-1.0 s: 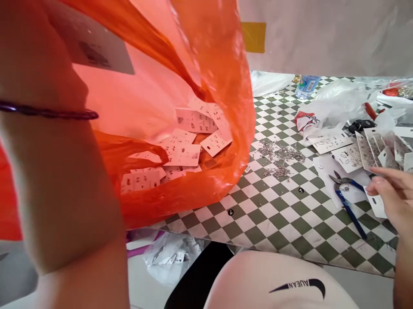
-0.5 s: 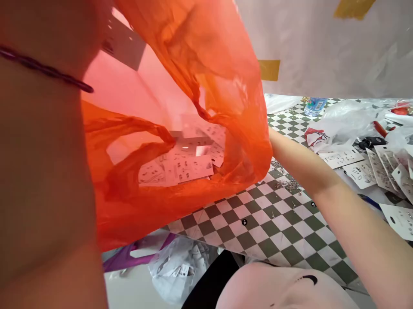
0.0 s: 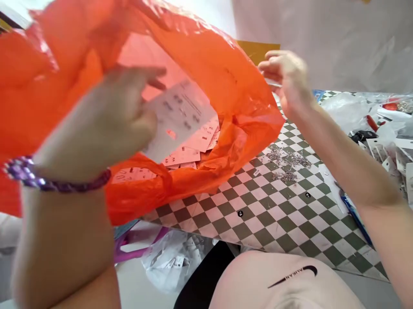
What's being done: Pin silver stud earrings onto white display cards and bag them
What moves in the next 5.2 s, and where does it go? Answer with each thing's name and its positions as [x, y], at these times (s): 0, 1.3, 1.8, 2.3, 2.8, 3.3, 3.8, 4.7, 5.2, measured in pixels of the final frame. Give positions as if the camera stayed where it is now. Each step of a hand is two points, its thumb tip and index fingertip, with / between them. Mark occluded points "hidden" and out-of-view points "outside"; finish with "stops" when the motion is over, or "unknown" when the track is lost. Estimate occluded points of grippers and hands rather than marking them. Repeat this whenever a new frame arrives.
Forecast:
orange plastic bag: [148, 107] [201, 136] stops
white earring display card: [177, 120] [289, 177] [302, 202] [263, 148] [268, 153] [277, 162] [278, 167] [276, 170] [269, 166]
left hand: [148, 117]/[164, 74] [266, 167]/[273, 169] [278, 197]/[276, 201] [261, 163]/[255, 158] [265, 169]/[260, 162] [271, 180]/[268, 171] [269, 183]/[268, 176] [280, 192]/[273, 176] [274, 186]/[271, 175]
right hand: [281, 58]/[261, 62] [301, 194]/[296, 197] [301, 181]/[295, 172] [298, 192]/[294, 194] [292, 195]/[292, 199] [292, 183]/[291, 188] [287, 184]/[292, 184] [280, 192]/[276, 193] [302, 163]/[298, 165]

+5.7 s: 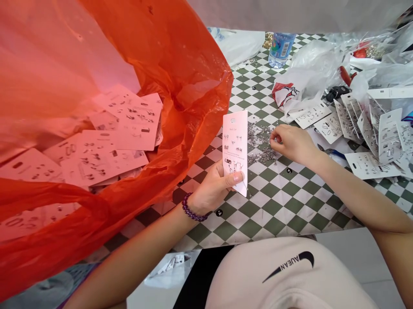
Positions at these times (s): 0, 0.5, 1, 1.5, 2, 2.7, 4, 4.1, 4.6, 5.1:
white earring display card: [236, 152] [231, 160] [239, 166] [237, 167] [236, 167] [239, 170] stops
small silver earring back: hidden [279, 157] [252, 192] [250, 190] [248, 192] hidden hidden hidden hidden hidden
left hand: [246, 174]/[243, 169] [237, 185]/[231, 182] [242, 193]/[239, 189] [242, 194]/[237, 189] [245, 192]/[237, 190] [245, 196]/[244, 198] [248, 203]/[238, 197] stops
right hand: [274, 142]/[274, 144] [275, 157]/[274, 160] [254, 193]/[252, 197] [251, 191]/[251, 194] [248, 193]/[244, 194] [247, 200]/[246, 201] [249, 206]/[250, 204] [248, 206]/[248, 203] [245, 203]/[247, 202] [252, 200]/[249, 201]

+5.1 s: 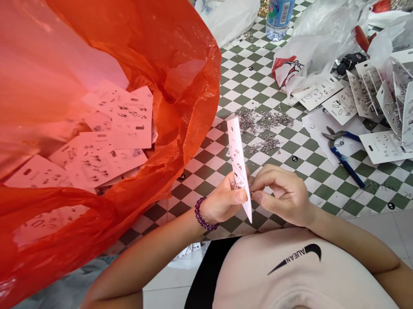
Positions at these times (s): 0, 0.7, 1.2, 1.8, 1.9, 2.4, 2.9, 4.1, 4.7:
white earring display card: [239, 167] [244, 167] [245, 159] [225, 119] [225, 117] [230, 120] [239, 127] [245, 130] [263, 142]
silver stud earring: hidden hidden hidden [243, 129] [244, 127] [248, 130] [256, 138] [258, 141] hidden
silver stud earring: hidden hidden hidden hidden hidden hidden hidden [274, 153] [259, 163]
left hand: [248, 196]/[238, 190] [255, 204]/[256, 177] [252, 193]/[252, 175] [232, 150]/[228, 140] [234, 148]/[231, 137] [235, 148]/[234, 140] [243, 154]/[240, 148] [243, 161]/[242, 148] [247, 165]/[246, 143]
right hand: [253, 195]/[250, 196] [260, 200]/[259, 202] [257, 189]/[255, 192] [273, 145]/[274, 154] [273, 144]/[274, 151] [271, 148]/[271, 153] [256, 166]/[259, 170] [274, 152]/[291, 162] [263, 160]/[261, 168]

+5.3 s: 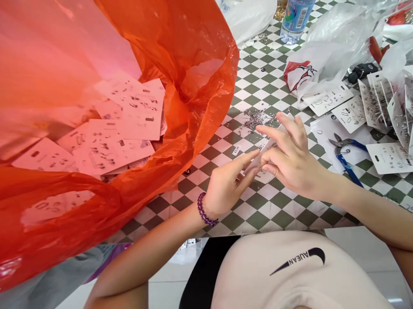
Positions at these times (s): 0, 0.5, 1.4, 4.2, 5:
white earring display card: [261, 157] [259, 157] [284, 158] hidden [271, 198]
right hand: [266, 160]/[267, 167] [264, 157]/[263, 163] [298, 148]/[297, 132] [249, 175]/[250, 176] [253, 182]/[257, 187]

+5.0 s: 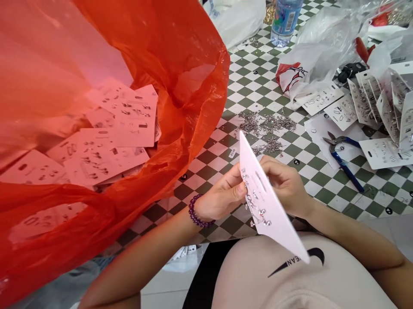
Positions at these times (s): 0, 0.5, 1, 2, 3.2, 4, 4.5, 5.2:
white earring display card: [267, 199] [258, 188] [211, 169] [216, 115] [221, 119] [222, 117] [223, 116] [225, 119]
left hand: [248, 182]/[251, 186] [248, 189]/[252, 182] [242, 167]/[234, 175] [223, 144]/[225, 135] [225, 146]/[224, 143] [226, 145]/[226, 139] [226, 146]/[227, 141] [228, 149]/[224, 149]
right hand: [250, 184]/[254, 188] [247, 187]/[253, 192] [270, 136]/[266, 141] [265, 124]/[256, 126] [259, 126]/[258, 126] [260, 121]/[250, 125] [261, 124]/[256, 127] [258, 127]/[255, 126]

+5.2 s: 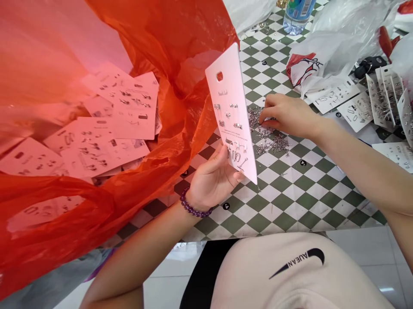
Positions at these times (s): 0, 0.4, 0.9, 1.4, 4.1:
white earring display card: [232, 114] [233, 123] [234, 124] [236, 127] hidden
left hand: [233, 147]/[229, 148] [233, 148]/[232, 144] [233, 147]/[233, 142] [238, 148]/[239, 147] unknown
right hand: [265, 123]/[262, 122] [264, 123]/[263, 125] [262, 124]/[262, 126] [267, 114]/[267, 119] [263, 186]/[258, 193]

